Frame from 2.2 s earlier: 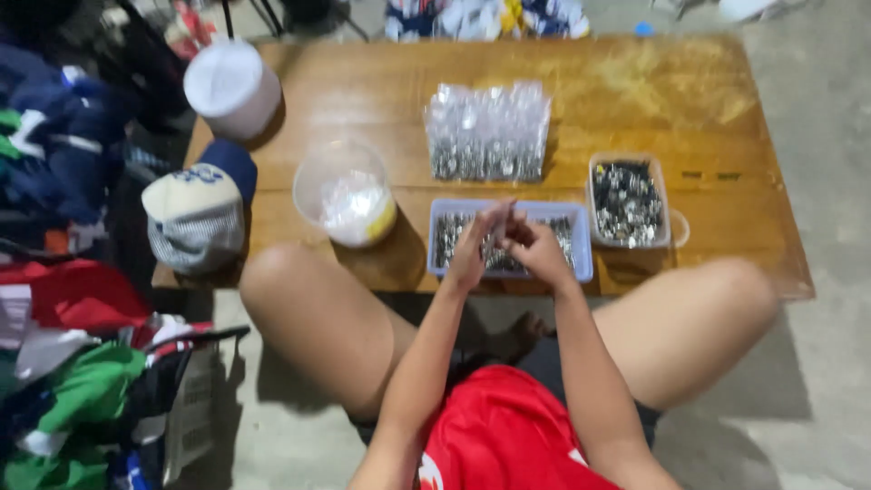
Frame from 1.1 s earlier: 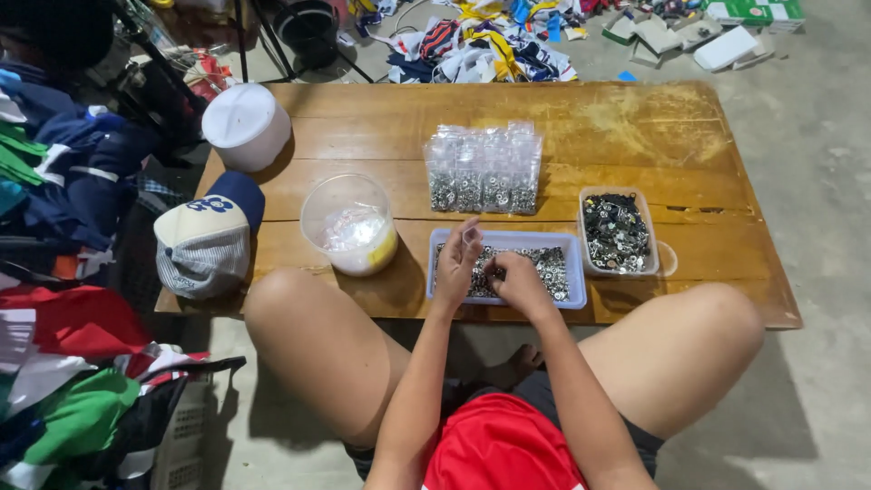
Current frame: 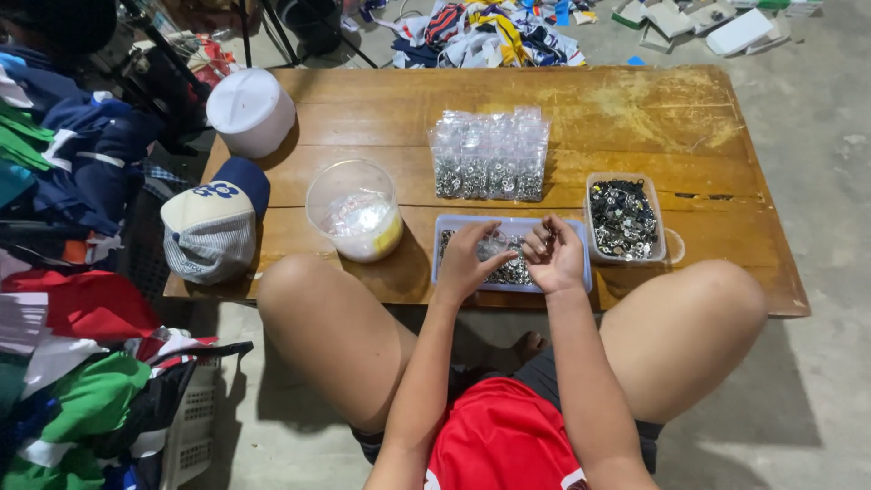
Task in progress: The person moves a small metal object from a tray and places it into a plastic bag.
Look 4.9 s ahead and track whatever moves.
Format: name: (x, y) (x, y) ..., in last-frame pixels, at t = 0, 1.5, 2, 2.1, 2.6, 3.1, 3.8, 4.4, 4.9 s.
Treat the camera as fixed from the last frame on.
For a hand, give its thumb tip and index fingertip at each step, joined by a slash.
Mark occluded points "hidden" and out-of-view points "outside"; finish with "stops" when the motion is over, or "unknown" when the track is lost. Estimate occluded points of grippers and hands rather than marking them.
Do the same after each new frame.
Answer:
small clear zip bag with metal fasteners: (495, 248) (506, 248) (504, 250) (505, 251) (506, 249) (506, 253) (485, 242) (515, 221) (501, 232)
left hand: (516, 253)/(500, 223) (526, 266)/(515, 228) (524, 268)/(516, 232) (523, 268)/(515, 231) (523, 267)/(516, 231) (525, 269)/(517, 239) (478, 227)/(491, 207) (501, 233)/(504, 222) (500, 240)/(496, 233)
right hand: (554, 215)/(547, 220) (554, 204)/(531, 205) (550, 207)/(523, 208) (551, 208)/(525, 209) (550, 208)/(524, 208) (546, 211)/(519, 209) (486, 267)/(487, 237) (503, 238)/(513, 225) (498, 253)/(504, 233)

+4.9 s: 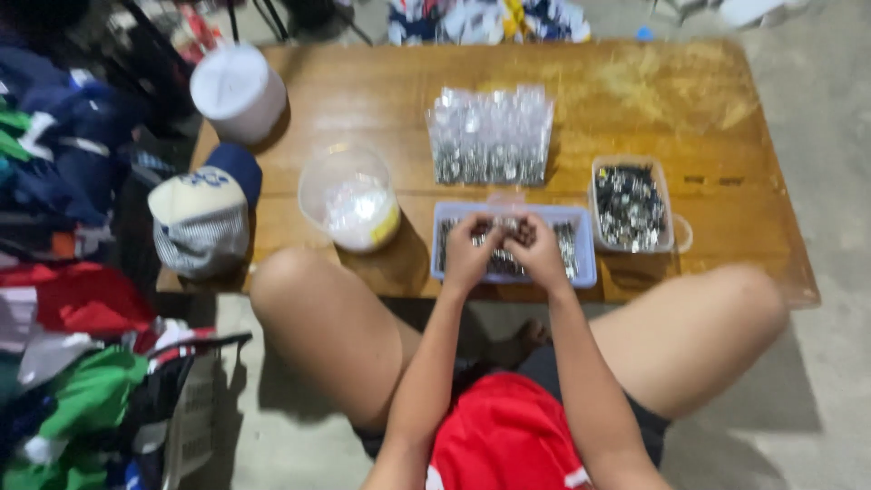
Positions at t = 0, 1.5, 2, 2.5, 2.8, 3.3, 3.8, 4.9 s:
small clear zip bag with metal fasteners: (505, 220) (491, 213) (494, 227) (484, 227) (456, 224) (470, 196) (479, 186) (517, 218)
left hand: (504, 229)/(499, 222) (503, 218)/(498, 217) (507, 221)/(503, 210) (474, 206)/(498, 199) (473, 219)/(465, 199) (480, 200)/(474, 172) (501, 186)/(497, 168) (537, 231)/(523, 196)
right hand: (501, 242)/(507, 221) (499, 230)/(501, 211) (496, 240)/(503, 212) (494, 241)/(499, 210) (489, 239)/(488, 222) (514, 250)/(499, 232) (531, 214)/(522, 221) (545, 198)/(535, 198)

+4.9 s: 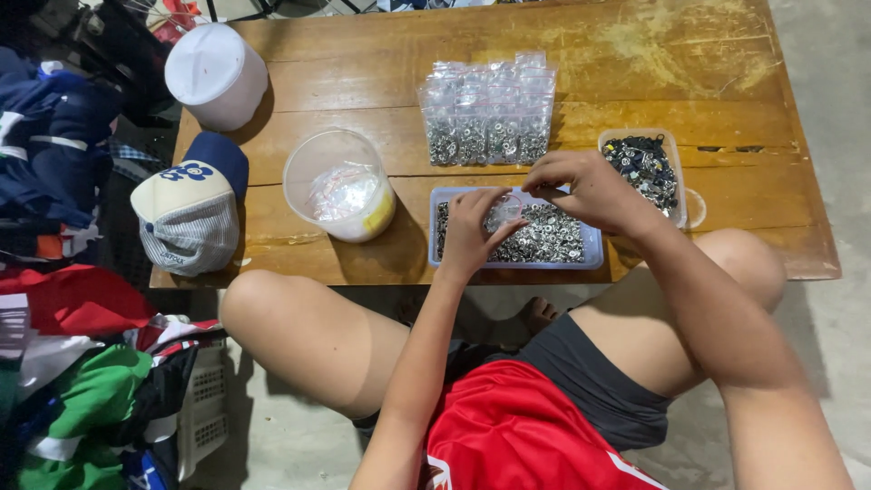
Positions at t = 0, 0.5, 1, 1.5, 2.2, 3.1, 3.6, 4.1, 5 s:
small clear zip bag with metal fasteners: (505, 211) (506, 217) (508, 219) (507, 219) (507, 219) (507, 219) (512, 212) (498, 228) (506, 191)
left hand: (526, 224)/(511, 188) (524, 227)/(512, 194) (525, 228)/(514, 196) (527, 229)/(515, 197) (526, 229)/(513, 202) (528, 226)/(514, 200) (529, 226)/(514, 201) (515, 213)/(487, 223) (512, 204)/(502, 202)
right hand: (532, 192)/(521, 193) (526, 204)/(513, 203) (523, 208)/(508, 207) (522, 210)/(507, 207) (524, 211)/(504, 207) (521, 208)/(502, 209) (539, 191)/(503, 195) (512, 251)/(495, 230) (518, 222)/(515, 200)

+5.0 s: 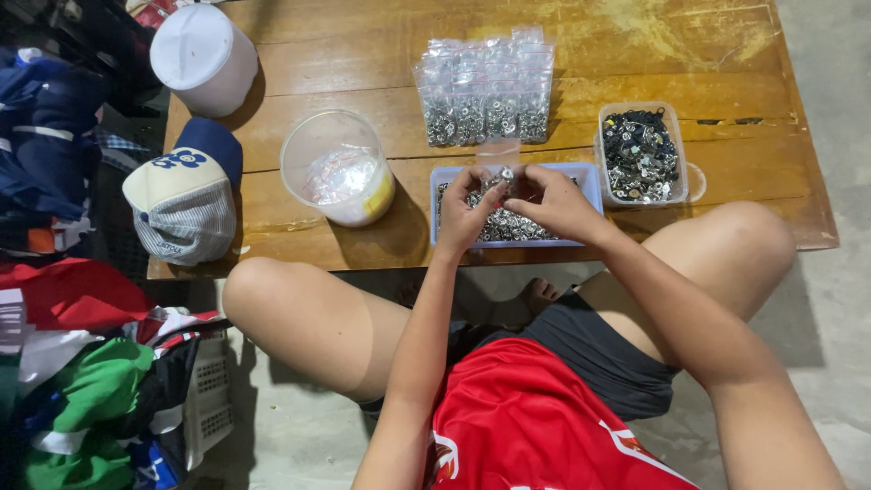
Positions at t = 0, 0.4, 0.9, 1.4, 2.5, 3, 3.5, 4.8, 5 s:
small clear zip bag with metal fasteners: (497, 173) (489, 178) (456, 174) (465, 171) (505, 189) (506, 189) (490, 189) (462, 123) (466, 126)
left hand: (503, 186)/(493, 184) (498, 187)/(494, 179) (463, 176)/(457, 163) (469, 177)/(472, 153) (529, 199)/(510, 172) (529, 199)/(510, 174) (512, 187)/(487, 189) (461, 133)/(447, 130) (474, 154)/(458, 152)
right hand: (509, 204)/(506, 181) (505, 204)/(496, 189) (503, 234)/(494, 219) (525, 221)/(514, 219) (529, 169)/(519, 158) (523, 174)/(514, 166) (519, 208)/(507, 177) (538, 193)/(531, 165) (538, 191)/(531, 167)

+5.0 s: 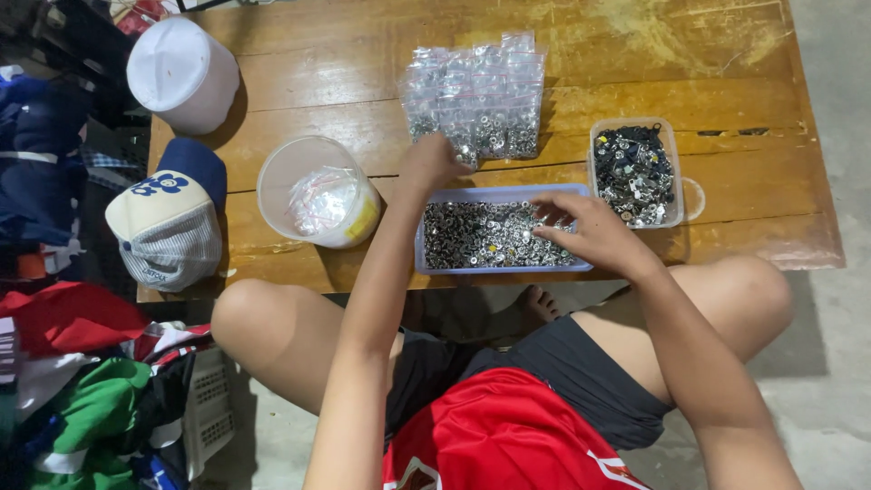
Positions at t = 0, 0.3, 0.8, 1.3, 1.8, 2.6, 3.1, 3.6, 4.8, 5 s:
empty small clear zip bag: hidden hidden hidden hidden hidden hidden hidden (315, 178) (481, 234) (481, 234)
left hand: (471, 176)/(454, 173) (475, 166)/(470, 177) (478, 161)/(473, 167) (533, 364)/(522, 353) (515, 438)/(541, 406) (525, 385)/(520, 364) (357, 197)/(336, 179) (326, 163)/(306, 136) (470, 207)/(462, 180) (469, 205)/(463, 182)
right hand: (536, 230)/(529, 202) (537, 232)/(531, 202) (543, 232)/(539, 204) (571, 207)/(565, 197) (575, 201)/(572, 191) (569, 204)/(566, 193) (571, 200)/(568, 189) (572, 201)/(568, 192) (823, 318)/(805, 309) (850, 316)/(828, 307)

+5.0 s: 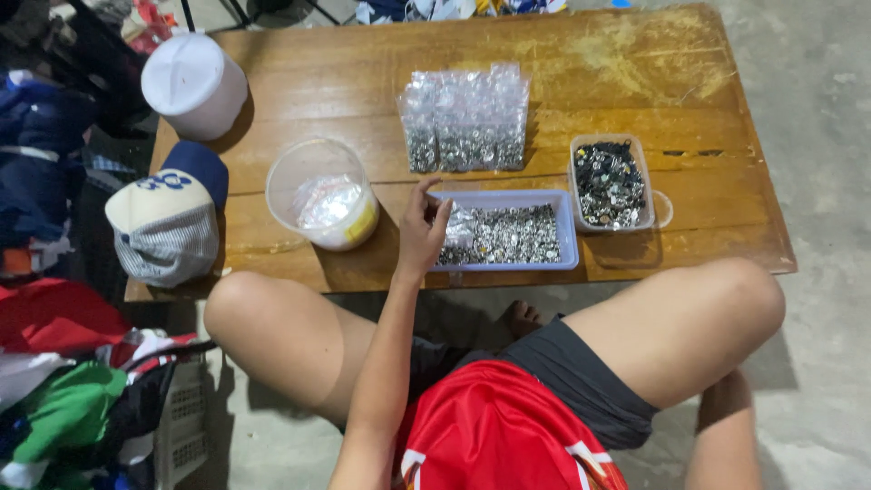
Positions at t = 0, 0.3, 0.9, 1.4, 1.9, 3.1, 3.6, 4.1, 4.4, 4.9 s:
empty small clear zip bag: (459, 227) (454, 231) (471, 224) (486, 197) (488, 219) (489, 228) stops
left hand: (448, 201)/(443, 181) (444, 206)/(438, 184) (448, 203)/(437, 178) (486, 223)/(491, 215) (481, 219)/(484, 217) (501, 240)/(498, 201) (502, 241)/(498, 207) (500, 232)/(499, 231) (499, 231)/(496, 235) (506, 240)/(500, 206)
right hand: (788, 321)/(770, 314) (856, 277)/(846, 285) (471, 238)/(476, 233) (500, 214)/(498, 226) (487, 223)/(495, 234) (496, 234)/(498, 212) (499, 227)/(498, 209) (504, 225)/(499, 210) stops

